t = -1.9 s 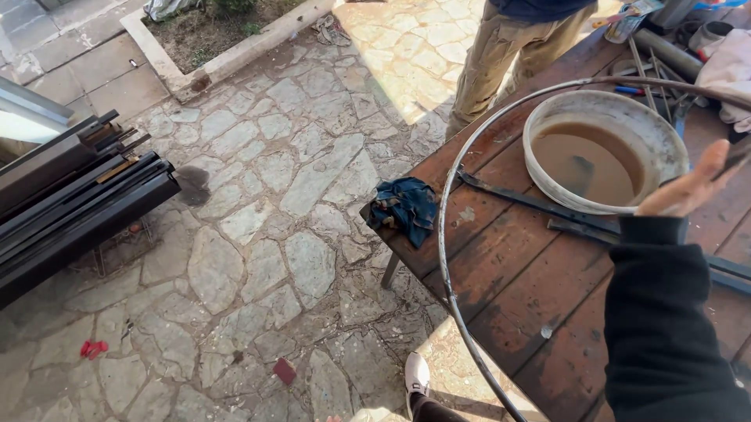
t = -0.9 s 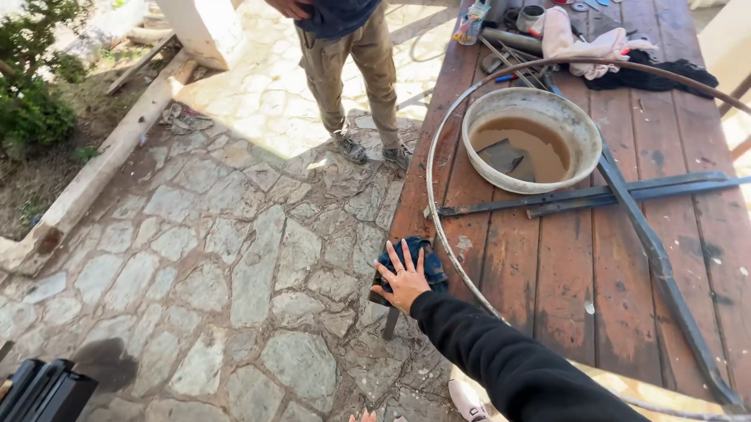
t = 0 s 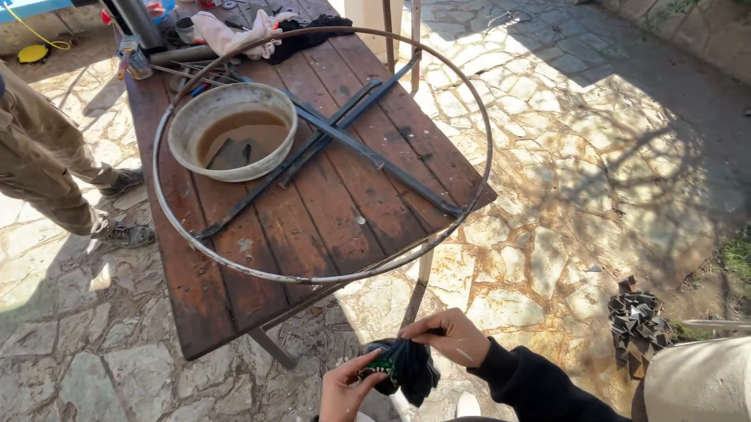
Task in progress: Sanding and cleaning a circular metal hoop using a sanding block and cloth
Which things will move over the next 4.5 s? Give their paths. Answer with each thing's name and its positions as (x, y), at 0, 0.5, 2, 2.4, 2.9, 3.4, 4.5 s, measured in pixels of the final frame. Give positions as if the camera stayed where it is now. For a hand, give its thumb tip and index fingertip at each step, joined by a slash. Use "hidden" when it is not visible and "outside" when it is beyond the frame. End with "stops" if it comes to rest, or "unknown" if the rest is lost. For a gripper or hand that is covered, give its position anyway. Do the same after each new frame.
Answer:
dark blue rag with green print: (400, 368) (537, 333) (542, 262) (480, 196) (471, 198) (472, 173) (468, 134)
left hand: (385, 374)/(380, 351) (509, 339)/(494, 319) (496, 219)/(492, 209) (453, 246)/(439, 232) (432, 256)/(430, 260) (429, 271)/(426, 269) (428, 276)/(425, 269)
right hand: (412, 340)/(403, 337) (590, 302)/(582, 310) (568, 248)/(561, 250) (492, 167)/(520, 154) (471, 195)/(500, 176) (476, 167)/(501, 143) (473, 114)/(484, 103)

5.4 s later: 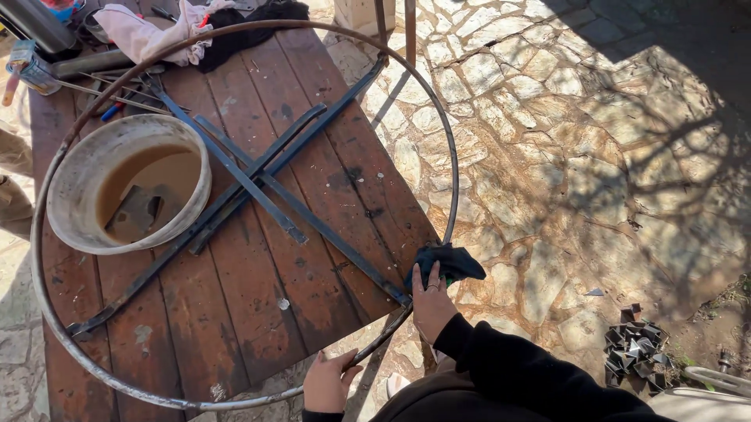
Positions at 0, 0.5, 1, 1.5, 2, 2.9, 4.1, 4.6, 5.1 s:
dark blue rag with green print: (446, 264) (436, 219) (420, 120) (437, 132) (408, 102) (405, 91) (406, 142) (425, 246) (424, 253)
right hand: (417, 306)/(415, 266) (436, 213)/(452, 183) (419, 111)/(426, 80) (434, 135)/(442, 109) (398, 87)/(400, 58) (410, 81)/(412, 58) (402, 120)/(410, 106) (427, 250)/(416, 249) (404, 229)/(397, 239)

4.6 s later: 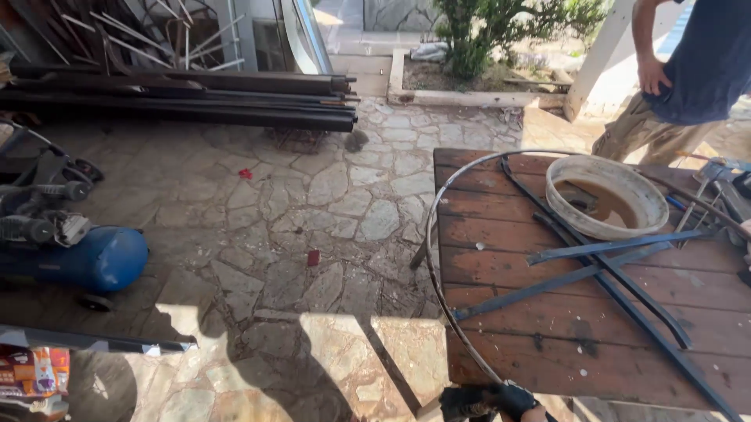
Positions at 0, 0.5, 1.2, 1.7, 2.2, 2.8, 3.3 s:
dark blue rag with green print: (483, 401) (477, 393) (507, 349) (485, 343) (478, 357) (474, 369) outside
right hand: (479, 396)/(483, 392) (511, 381)/(502, 370) (538, 384)/(539, 357) (459, 348)/(467, 317) (475, 360)/(474, 333) (491, 389)/(478, 357) outside

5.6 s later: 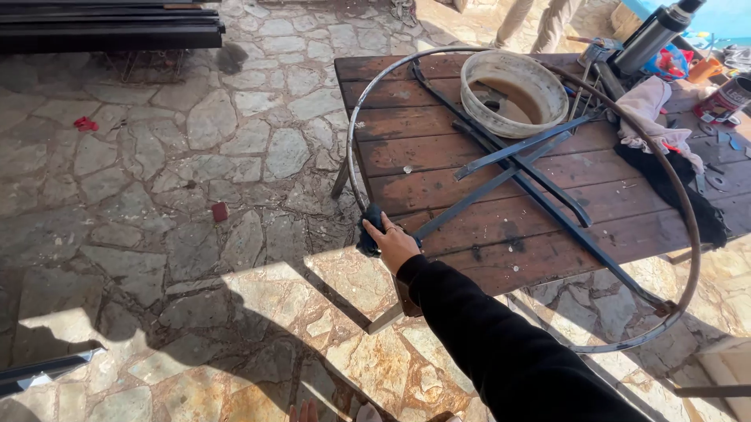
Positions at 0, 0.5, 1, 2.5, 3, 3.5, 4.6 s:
dark blue rag with green print: (372, 231) (462, 321) (649, 337) hidden hidden (741, 404) (738, 382)
right hand: (383, 245)/(364, 220) (501, 353)/(477, 330) (674, 349)/(647, 329) unknown

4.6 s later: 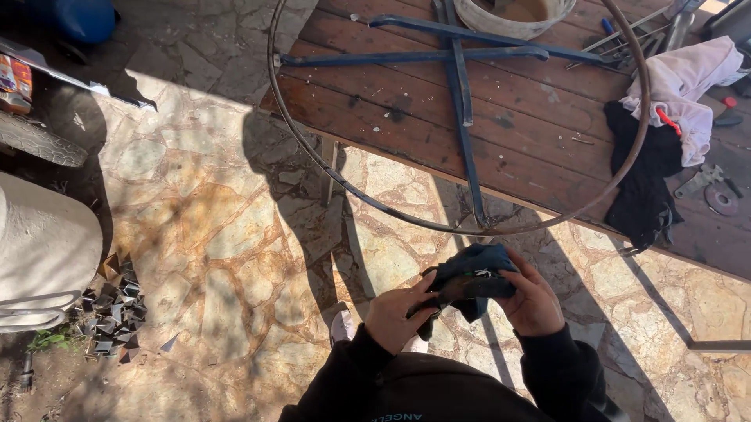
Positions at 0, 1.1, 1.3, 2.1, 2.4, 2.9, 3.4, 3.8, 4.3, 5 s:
dark blue rag with green print: (469, 281) (326, 180) (355, 200) (359, 196) (391, 214) (413, 218) (394, 205) (407, 227) (366, 203) (388, 229)
left hand: (439, 309)/(437, 275) (330, 163)/(304, 163) (326, 164)/(298, 164) (320, 166)/(292, 166) (319, 165)/(293, 168) (314, 162)/(290, 162) (314, 161)/(291, 162) (301, 154)/(287, 163) (359, 210)/(339, 174) (457, 251)/(455, 242)
right hand: (504, 271)/(504, 247) (327, 181)/(343, 171) (355, 210)/(371, 192) (370, 225)/(403, 187) (399, 225)/(431, 236) (413, 236)/(459, 227) (358, 219)/(410, 205) (426, 249)/(468, 223) (402, 252)/(426, 218) (487, 223)/(496, 201)

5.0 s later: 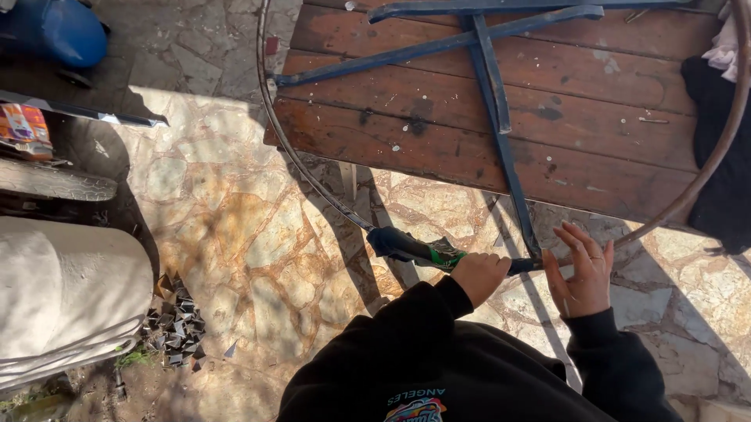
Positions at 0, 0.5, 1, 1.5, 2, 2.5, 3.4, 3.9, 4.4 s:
dark blue rag with green print: (425, 252) (364, 220) (297, 147) (294, 140) (401, 242) (527, 232) (738, 381) (696, 341) (671, 317)
left hand: (505, 271)/(503, 262) (387, 233)/(387, 232) (290, 167)/(299, 137) (333, 197)/(319, 181) (495, 277)/(468, 275) (521, 210)/(515, 235) (682, 317)/(692, 305) (455, 268)/(452, 262) (388, 244)/(369, 231)
right hand: (542, 256)/(553, 231) (513, 253)/(522, 226) (531, 227)/(547, 225) (531, 226)/(551, 221) (545, 239)/(549, 217) (720, 324)/(675, 276) outside unknown

